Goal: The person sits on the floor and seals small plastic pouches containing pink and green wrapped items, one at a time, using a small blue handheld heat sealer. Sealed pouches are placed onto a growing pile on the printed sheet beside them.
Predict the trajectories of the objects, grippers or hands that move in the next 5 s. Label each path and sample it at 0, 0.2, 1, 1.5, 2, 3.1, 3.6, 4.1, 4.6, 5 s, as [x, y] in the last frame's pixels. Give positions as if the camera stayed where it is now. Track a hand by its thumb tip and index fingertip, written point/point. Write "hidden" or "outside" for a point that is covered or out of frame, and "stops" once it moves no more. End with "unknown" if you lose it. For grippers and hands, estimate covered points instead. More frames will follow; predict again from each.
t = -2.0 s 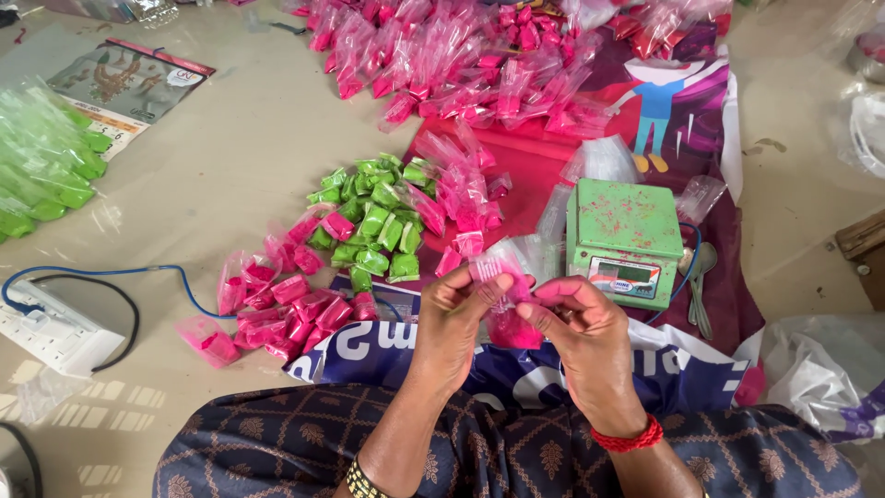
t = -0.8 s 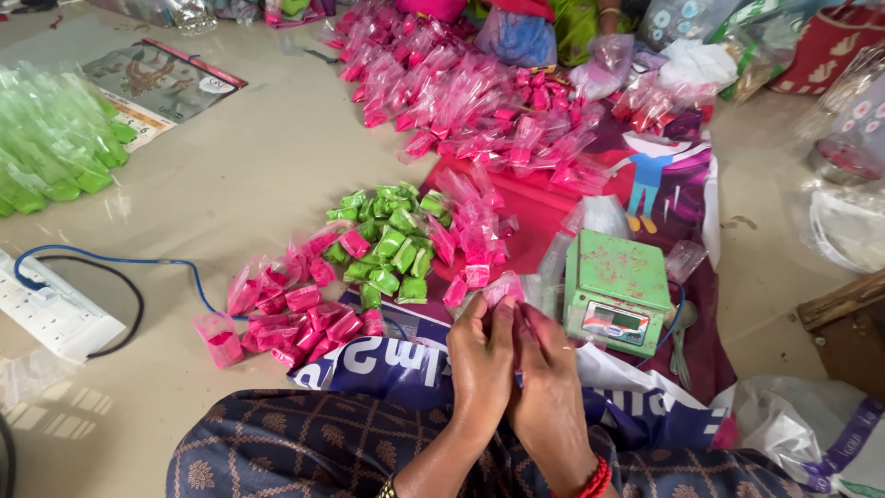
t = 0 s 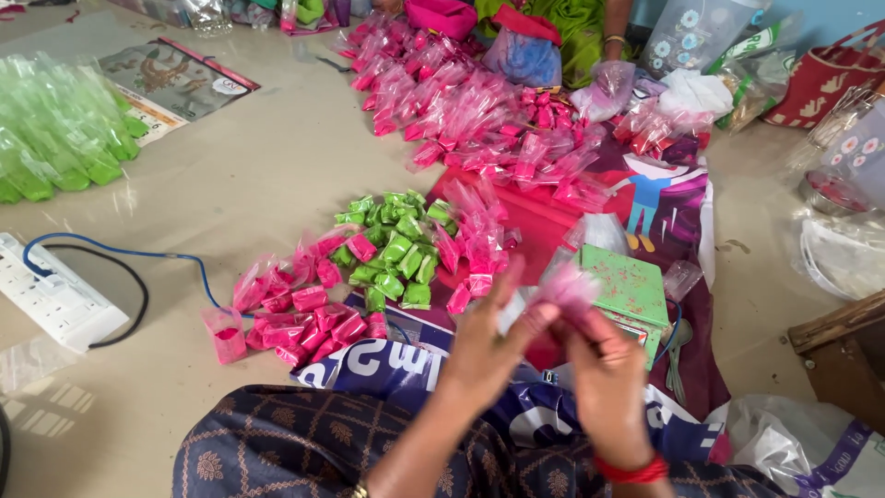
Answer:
pink powder pouch: [568, 302] [563, 336] [550, 358] [546, 365] [555, 362] [546, 345] [550, 339] [541, 339] [550, 363] [554, 358]
left hand: [549, 313]/[512, 259] [550, 338]/[548, 324] [544, 337]/[548, 333] [534, 329]/[546, 323] [534, 333]/[548, 335] [533, 318]/[546, 312] [535, 318]/[549, 310] [527, 317]/[536, 308] [540, 329]/[556, 326] [539, 326]/[556, 326]
right hand: [561, 327]/[558, 305] [572, 335]/[569, 311] [565, 339]/[559, 321] [570, 342]/[560, 330] [576, 344]/[565, 332] [546, 348]/[543, 324] [532, 352]/[536, 320] [554, 349]/[556, 312] [575, 345]/[567, 334] [576, 341]/[564, 332]

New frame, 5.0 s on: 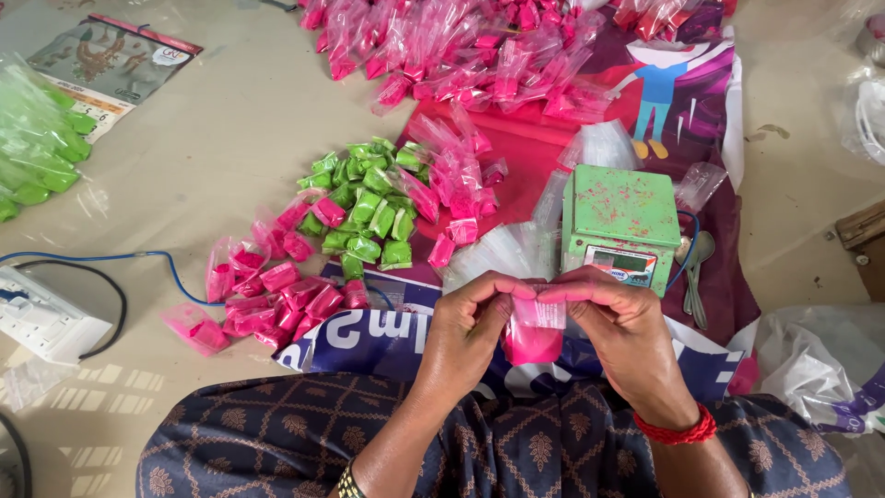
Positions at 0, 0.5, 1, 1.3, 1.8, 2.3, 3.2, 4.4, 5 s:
pink powder pouch: [534, 329] [533, 325] [539, 314] [542, 327] [549, 353] [490, 254] [469, 257] [529, 391] [607, 451]
left hand: [511, 296]/[532, 292] [507, 303]/[527, 296] [523, 293]/[527, 267] [539, 315]/[546, 301] [532, 328]/[535, 307] [393, 279]/[393, 260] [378, 274]/[378, 255] [506, 366]/[518, 359] [581, 416]/[597, 405]
right hand: [559, 304]/[543, 297] [571, 306]/[547, 297] [557, 307]/[551, 291] [556, 308]/[549, 291] [549, 327]/[545, 302] [494, 241]/[497, 231] [474, 246]/[475, 239] [539, 368]/[519, 318] [649, 401]/[634, 373]

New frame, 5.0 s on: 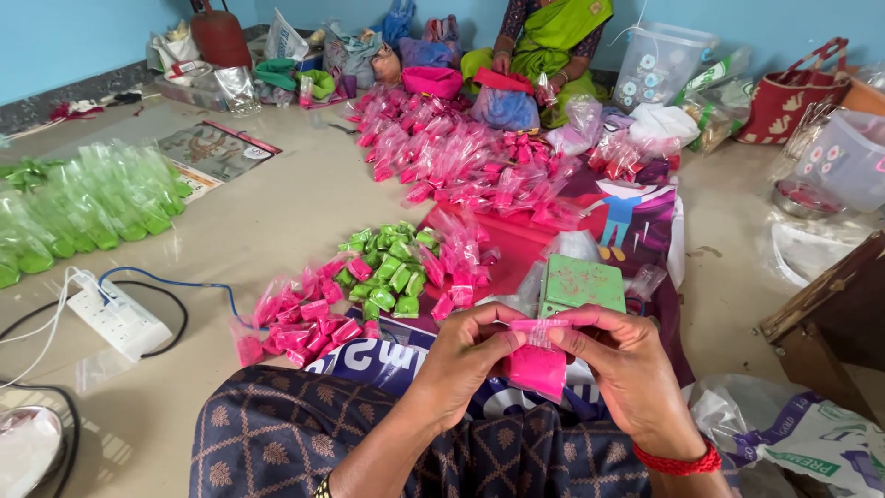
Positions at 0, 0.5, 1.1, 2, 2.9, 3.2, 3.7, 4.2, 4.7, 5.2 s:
pink powder pouch: [536, 362] [540, 366] [551, 369] [555, 377] [536, 379] [528, 381] [533, 384] [538, 384] [536, 389] [520, 330]
left hand: [521, 334]/[531, 330] [523, 340]/[538, 326] [545, 354]/[550, 331] [545, 362]/[550, 352] [520, 361]/[527, 360] [512, 362]/[523, 364] [515, 369]/[526, 369] [526, 383]/[532, 368] [531, 401]/[532, 379] [515, 349]/[509, 341]
right hand: [562, 335]/[555, 320] [575, 349]/[559, 337] [586, 360]/[563, 344] [580, 369]/[576, 356] [549, 367]/[543, 350] [546, 376]/[530, 356] [574, 402]/[536, 365] [571, 390]/[560, 359] [555, 393]/[554, 375] [540, 340]/[541, 328]

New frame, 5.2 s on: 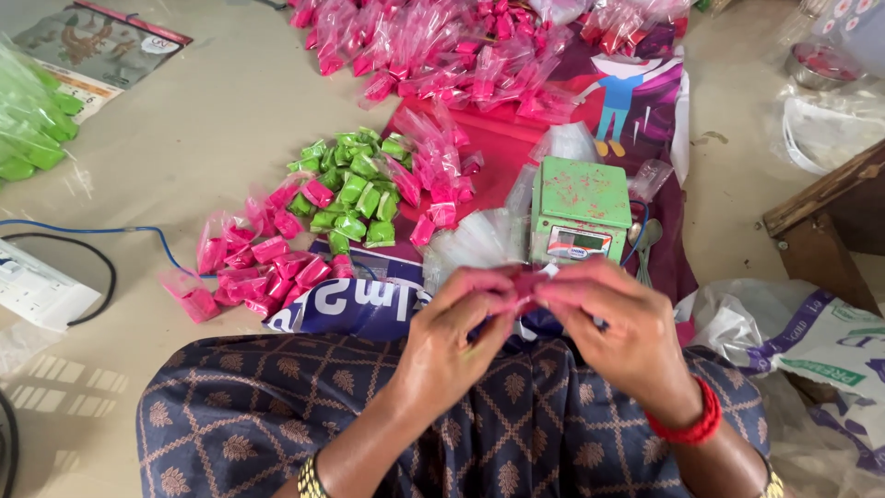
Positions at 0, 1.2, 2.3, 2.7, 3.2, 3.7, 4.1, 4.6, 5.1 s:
pink powder pouch: [520, 290] [441, 254] [463, 252] [475, 257] [465, 258] [474, 261] [493, 260] [484, 256] [484, 274]
blue stapler-like sealer: hidden [508, 277] [534, 306] [527, 330] [547, 328] [546, 327] [544, 328] [544, 328] [533, 326]
left hand: [513, 313]/[507, 306] [433, 254]/[433, 249] [460, 276]/[452, 273] [469, 292]/[463, 282] [440, 262]/[434, 259] [448, 262]/[445, 258] [495, 294]/[487, 293] [476, 285]/[467, 278] [478, 304]/[477, 293]
right hand: [545, 300]/[547, 288] [508, 268]/[505, 273] [543, 307]/[515, 294] [541, 319]/[509, 302] [564, 314]/[533, 298] [560, 313]/[530, 298] [557, 313]/[530, 299] [562, 310]/[522, 302] [538, 297]/[507, 315]

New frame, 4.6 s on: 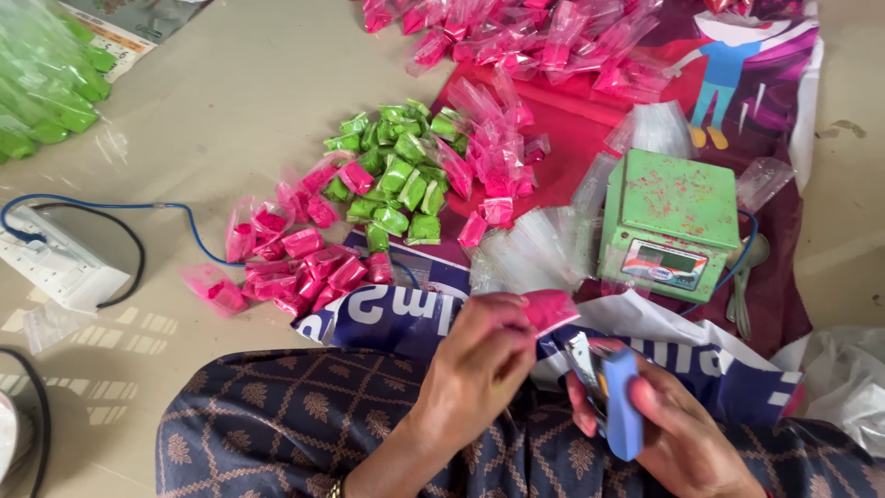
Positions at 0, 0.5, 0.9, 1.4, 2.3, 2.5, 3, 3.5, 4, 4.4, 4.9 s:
pink powder pouch: [548, 311] [530, 347] [532, 349] [539, 340] [536, 340] [539, 341] [552, 337] [524, 332] [479, 326] [399, 258] [382, 277]
blue stapler-like sealer: [615, 397] [600, 390] [602, 394] [606, 397] [605, 398] [605, 399] [607, 408] [610, 384] [561, 297] [547, 314] [551, 311]
left hand: [534, 346]/[523, 341] [533, 364]/[533, 353] [528, 385]/[534, 367] [530, 387]/[539, 370] [527, 389]/[536, 370] [530, 390]/[537, 376] [530, 395]/[545, 373] [512, 336]/[505, 330] [470, 305]/[461, 302] [386, 237]/[386, 230] [361, 241]/[362, 237]
right hand: [645, 383]/[587, 353] [611, 356]/[566, 369] [607, 357]/[567, 371] [601, 364]/[571, 375] [601, 355]/[576, 382] [601, 357]/[576, 382] [593, 365]/[564, 372] [610, 348]/[578, 362] [548, 306]/[575, 285] [540, 320]/[564, 305] [546, 318]/[570, 294]

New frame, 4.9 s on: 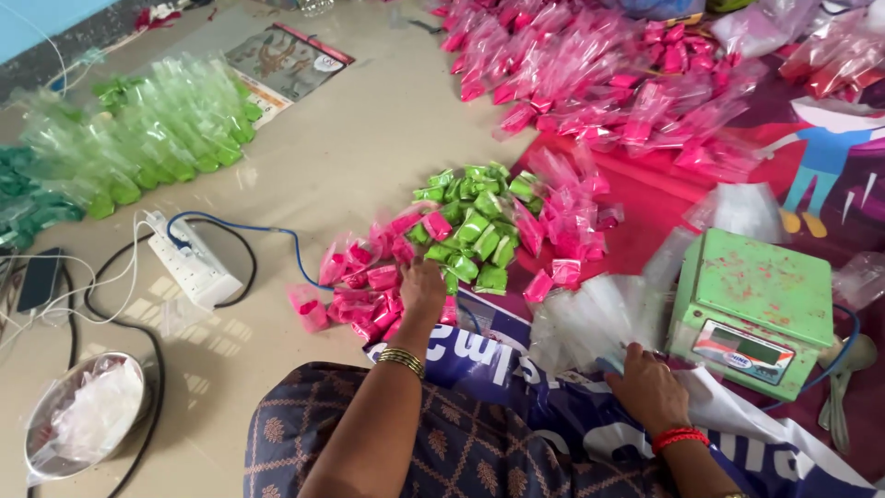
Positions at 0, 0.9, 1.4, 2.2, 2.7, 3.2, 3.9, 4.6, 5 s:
pink powder pouch: [448, 308] [408, 274] stops
pink powder pouch: [333, 263] [328, 257] [388, 249] [546, 347] [538, 343] [530, 349] [530, 349] [541, 324] [552, 330]
left hand: [432, 275]/[433, 271] [323, 247]/[321, 242] [375, 227]/[374, 224] [555, 322]/[550, 321] [524, 295]/[520, 297] [524, 316]/[526, 317] [538, 362]/[534, 324] [557, 362]/[558, 331] [567, 363]/[562, 333]
right hand: [606, 374]/[633, 353] [615, 379]/[631, 365] [614, 378]/[629, 359] [560, 373]/[563, 347] [569, 352]/[570, 353] [565, 361]/[561, 357] [559, 358]/[557, 357] [568, 363]/[576, 325] [564, 350]/[562, 339]

